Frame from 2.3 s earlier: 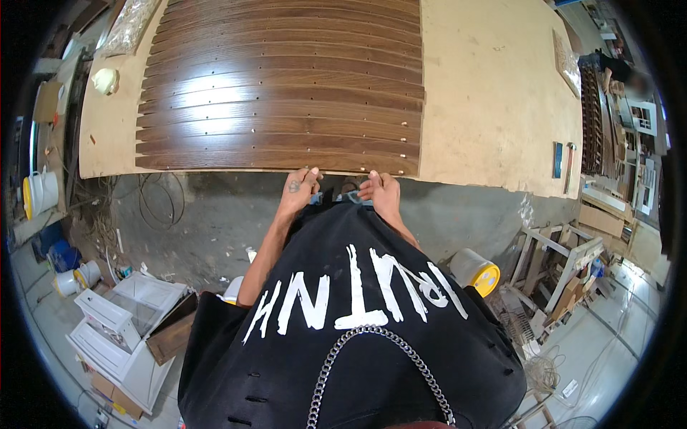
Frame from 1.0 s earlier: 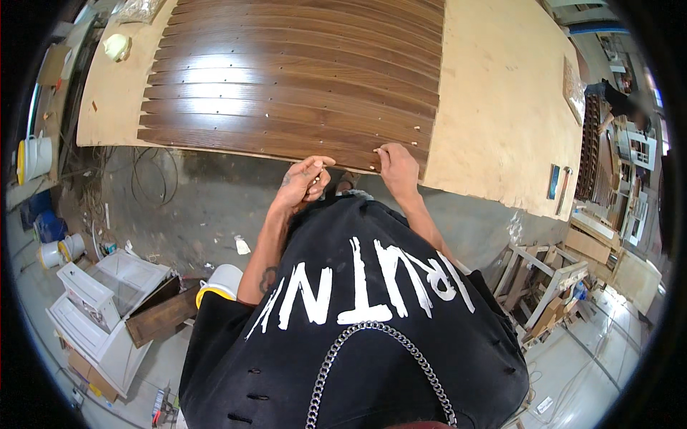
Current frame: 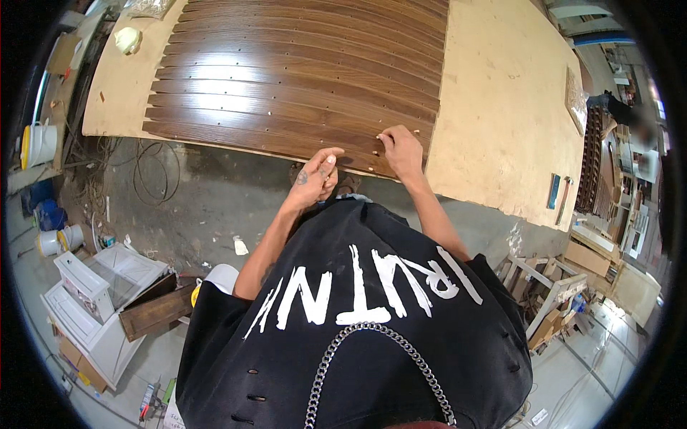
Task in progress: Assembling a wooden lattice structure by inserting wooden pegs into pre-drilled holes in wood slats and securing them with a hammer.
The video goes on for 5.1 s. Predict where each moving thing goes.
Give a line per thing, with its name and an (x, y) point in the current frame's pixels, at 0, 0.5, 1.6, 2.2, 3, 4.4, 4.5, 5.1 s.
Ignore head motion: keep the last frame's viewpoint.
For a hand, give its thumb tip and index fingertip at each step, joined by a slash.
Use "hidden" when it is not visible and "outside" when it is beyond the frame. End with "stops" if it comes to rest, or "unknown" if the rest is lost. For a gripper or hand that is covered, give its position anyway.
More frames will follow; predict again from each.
left hand: (333, 156)/(344, 154) (326, 157)/(335, 148) (330, 160)/(342, 161) (324, 162)/(334, 158) (333, 180)/(320, 157) (322, 190)/(304, 153) (324, 190)/(302, 153) (309, 168)/(295, 157)
right hand: (383, 135)/(386, 136) (378, 136)/(384, 139) (387, 116)/(391, 115) (385, 119)/(388, 117) (336, 160)/(336, 162) (319, 185)/(320, 181) (322, 187)/(325, 183) (330, 137)/(334, 133)

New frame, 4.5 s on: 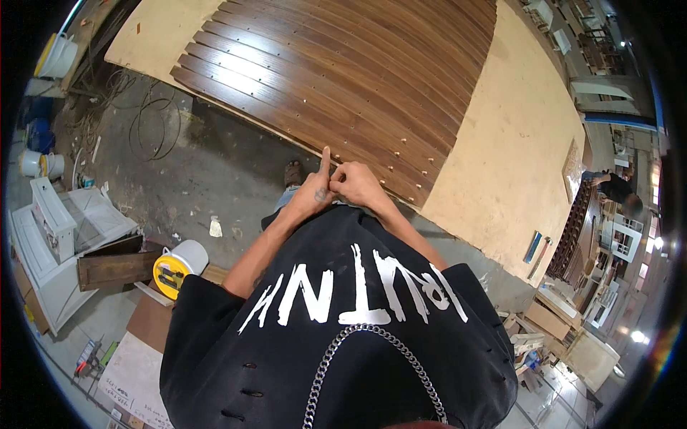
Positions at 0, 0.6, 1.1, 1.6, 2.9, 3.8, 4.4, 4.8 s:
small wooden peg: hidden (348, 140) (351, 137) (367, 135) (349, 143) stops
left hand: (332, 190)/(322, 149) (326, 164)/(312, 151) (329, 160)/(316, 148) (351, 144)/(330, 134) (281, 96)/(313, 122) (307, 98)/(321, 102) (298, 93)/(312, 107) (307, 90)/(325, 102)
right hand: (332, 186)/(335, 183) (352, 141)/(356, 139) (356, 137)/(359, 135) (373, 138)/(375, 138) (350, 149)/(353, 146) (315, 133)/(318, 130) (363, 132)/(364, 130) (354, 138)/(357, 130)

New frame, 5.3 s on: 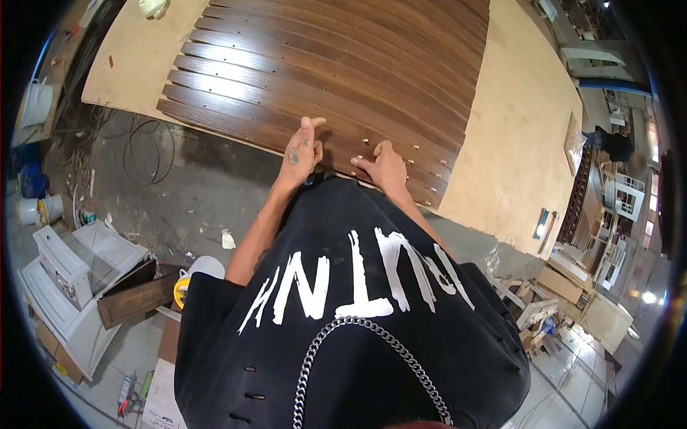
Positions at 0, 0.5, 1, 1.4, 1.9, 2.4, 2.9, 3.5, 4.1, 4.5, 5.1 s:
small wooden peg: hidden hidden hidden (341, 143) (370, 127) stops
small wooden peg: hidden hidden hidden hidden hidden hidden (297, 146) (312, 134) (313, 121) stops
small wooden peg: hidden hidden hidden hidden hidden hidden hidden hidden hidden (291, 160) (314, 137)
left hand: (307, 118)/(326, 126) (309, 124)/(327, 125) (312, 125)/(333, 118) (338, 133)/(350, 139) (320, 150)/(325, 148) (308, 145)/(311, 149) (294, 147)/(294, 153) (291, 148)/(300, 163) (262, 161)/(268, 154) (292, 158)/(297, 146) (275, 165)/(273, 142)
right hand: (355, 160)/(380, 154) (367, 156)/(372, 153) (327, 167)/(326, 154) (348, 146)/(345, 145) (375, 130)/(377, 127) (374, 131)/(377, 129) (371, 133)/(376, 128) (316, 129)/(316, 134) (315, 122)/(322, 120) (300, 165)/(298, 165) (320, 135)/(322, 133)

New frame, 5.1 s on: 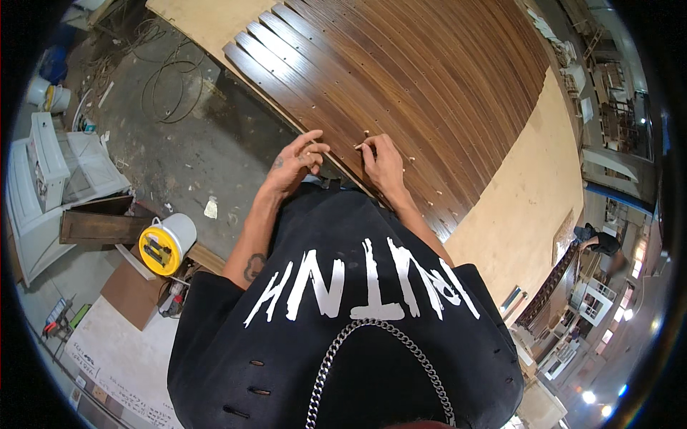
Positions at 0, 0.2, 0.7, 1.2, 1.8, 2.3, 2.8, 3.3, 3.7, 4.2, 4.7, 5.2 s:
small wooden peg: hidden hidden hidden hidden (303, 166) (310, 159) (336, 156) (382, 123) (375, 122) (379, 127) hidden hidden
left hand: (318, 156)/(322, 134) (316, 152)/(321, 130) (304, 137)/(315, 135) (303, 132)/(326, 135) (280, 126)/(315, 131) (276, 124)/(318, 125) (302, 121)/(345, 125) (284, 134)/(308, 143) (272, 98)/(290, 113) outside outside outside
right hand: (365, 147)/(368, 145) (365, 145)/(368, 143) (359, 147)/(364, 147) (320, 166)/(320, 142) (352, 155)/(352, 152) (345, 161)/(347, 159) (340, 163)/(340, 156) (388, 126)/(387, 124) (373, 132)/(376, 128) (402, 134)/(411, 136) (307, 211)/(308, 222) (297, 205)/(297, 216)

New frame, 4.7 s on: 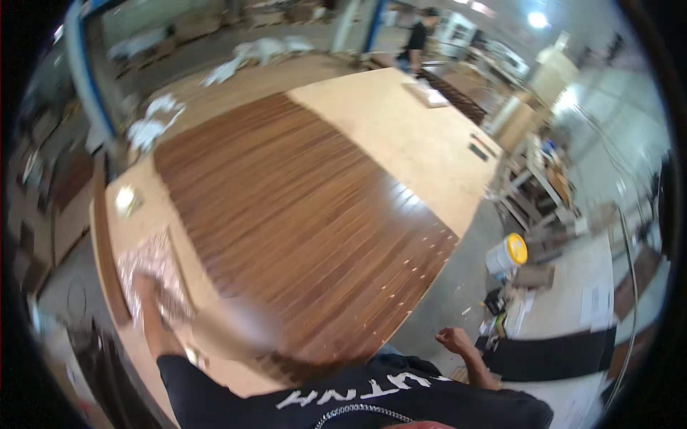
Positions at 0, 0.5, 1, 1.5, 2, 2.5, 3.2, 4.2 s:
second handful of wooden pegs: hidden hidden (162, 260) (332, 348) (323, 364) (316, 364) (329, 378) (297, 397)
left hand: (149, 276)/(142, 275) (162, 264)/(161, 265) (159, 252)/(165, 249) (338, 348)/(339, 337) (308, 373)/(296, 345) (299, 353)/(313, 345) (312, 364)/(330, 360) (284, 385)/(297, 389)
right hand: (437, 335)/(443, 333) (433, 342)/(438, 341) (399, 304)/(395, 306) (329, 321)/(312, 328) (315, 338)/(303, 345) (319, 361)/(314, 358) (333, 372)/(329, 366) (368, 311)/(370, 309)

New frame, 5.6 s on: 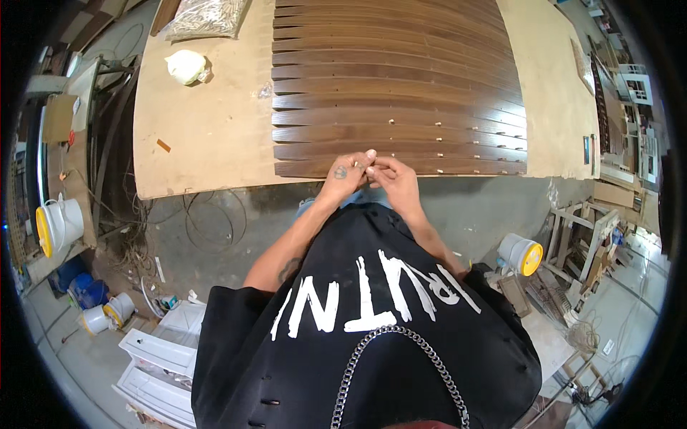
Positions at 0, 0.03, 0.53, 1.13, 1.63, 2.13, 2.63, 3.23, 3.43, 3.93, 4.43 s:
second handful of wooden pegs: (363, 172) (363, 172) (340, 176) (345, 178) (356, 179) (346, 176) (354, 194) (341, 184) (347, 187) (343, 196) (303, 187)
small wooden peg: hidden hidden hidden hidden (366, 175) (392, 156) stops
small wooden peg: hidden hidden hidden hidden hidden hidden (360, 190) (390, 167) (393, 172) (391, 167) hidden
left hand: (372, 151)/(369, 175) (373, 150)/(369, 175) (344, 156)/(351, 166) (353, 159)/(360, 155) (361, 161)/(362, 158) (350, 165)/(359, 169) (365, 178)/(365, 166) (349, 175)/(358, 169) (356, 179)/(363, 162) (353, 192)/(349, 153) (306, 170)/(314, 168)
right hand: (371, 169)/(371, 161) (372, 167)/(371, 160) (399, 135)/(402, 134) (373, 158)/(376, 150) (372, 171)/(372, 169) (393, 154)/(398, 154) (364, 191)/(360, 189) (393, 167)/(397, 168) (395, 173)/(398, 175) (353, 189)/(352, 188) (359, 152)/(360, 151)

